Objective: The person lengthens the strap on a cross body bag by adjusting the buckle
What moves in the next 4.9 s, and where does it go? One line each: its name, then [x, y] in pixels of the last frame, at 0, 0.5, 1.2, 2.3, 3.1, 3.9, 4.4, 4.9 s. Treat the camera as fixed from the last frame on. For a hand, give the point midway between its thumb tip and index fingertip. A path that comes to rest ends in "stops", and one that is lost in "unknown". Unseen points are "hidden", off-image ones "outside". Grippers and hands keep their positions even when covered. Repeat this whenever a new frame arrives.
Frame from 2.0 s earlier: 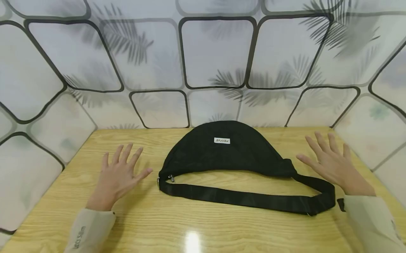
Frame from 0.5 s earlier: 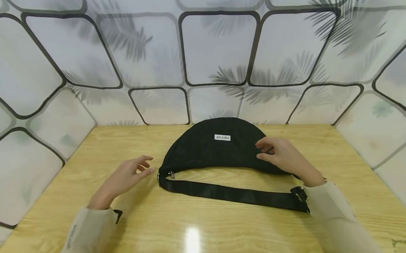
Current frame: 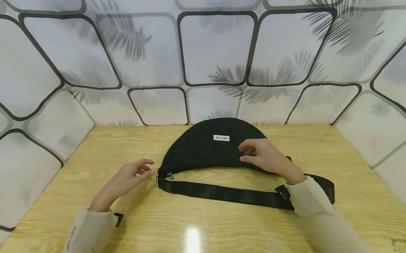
left hand: [156, 167] [156, 167] [157, 167] [160, 170] [161, 171] [164, 164] [166, 170] [169, 168]
right hand: [239, 155] [226, 158] [208, 163] [189, 174] [181, 180] [179, 175] [179, 172] [178, 170]

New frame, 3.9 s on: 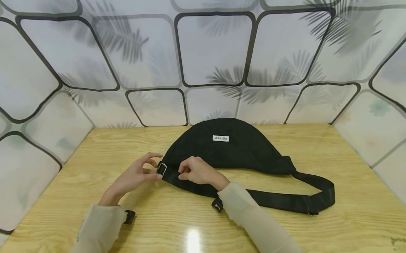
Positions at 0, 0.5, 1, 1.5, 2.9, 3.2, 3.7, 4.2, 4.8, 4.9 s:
left hand: [163, 166] [165, 171] [167, 170] [171, 170] [169, 167] [171, 168] [173, 170] stops
right hand: [178, 177] [178, 174] [177, 171] [174, 169] [180, 177] [177, 175] [176, 174] [181, 175] stops

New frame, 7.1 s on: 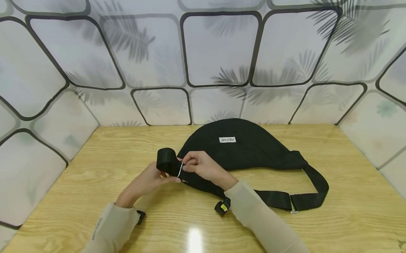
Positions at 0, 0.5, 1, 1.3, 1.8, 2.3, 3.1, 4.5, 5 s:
right hand: [183, 167] [182, 166] [181, 167] [176, 169] [177, 169] [180, 166] [197, 163] [224, 164] [232, 164]

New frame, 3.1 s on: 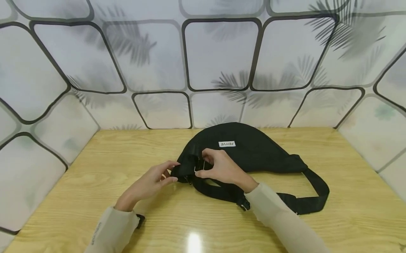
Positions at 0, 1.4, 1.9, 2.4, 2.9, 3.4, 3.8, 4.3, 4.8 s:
left hand: [180, 172] [176, 171] [175, 171] [174, 171] [183, 166] [221, 165] [233, 168] [236, 166] [237, 167]
right hand: [197, 167] [225, 168] [232, 167] [238, 169] [237, 170] [231, 165] [234, 167] [240, 169] [239, 169]

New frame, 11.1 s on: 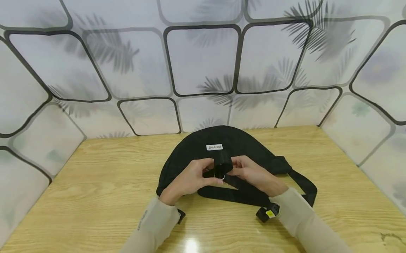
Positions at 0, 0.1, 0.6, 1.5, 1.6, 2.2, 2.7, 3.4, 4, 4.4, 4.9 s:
left hand: [223, 175] [222, 173] [221, 171] [223, 174] [222, 172] [219, 172] [213, 177] [210, 178] [205, 179] stops
right hand: [224, 172] [224, 172] [224, 172] [222, 164] [222, 166] [216, 169] [217, 169] [220, 171] [231, 169] [240, 170] [244, 172]

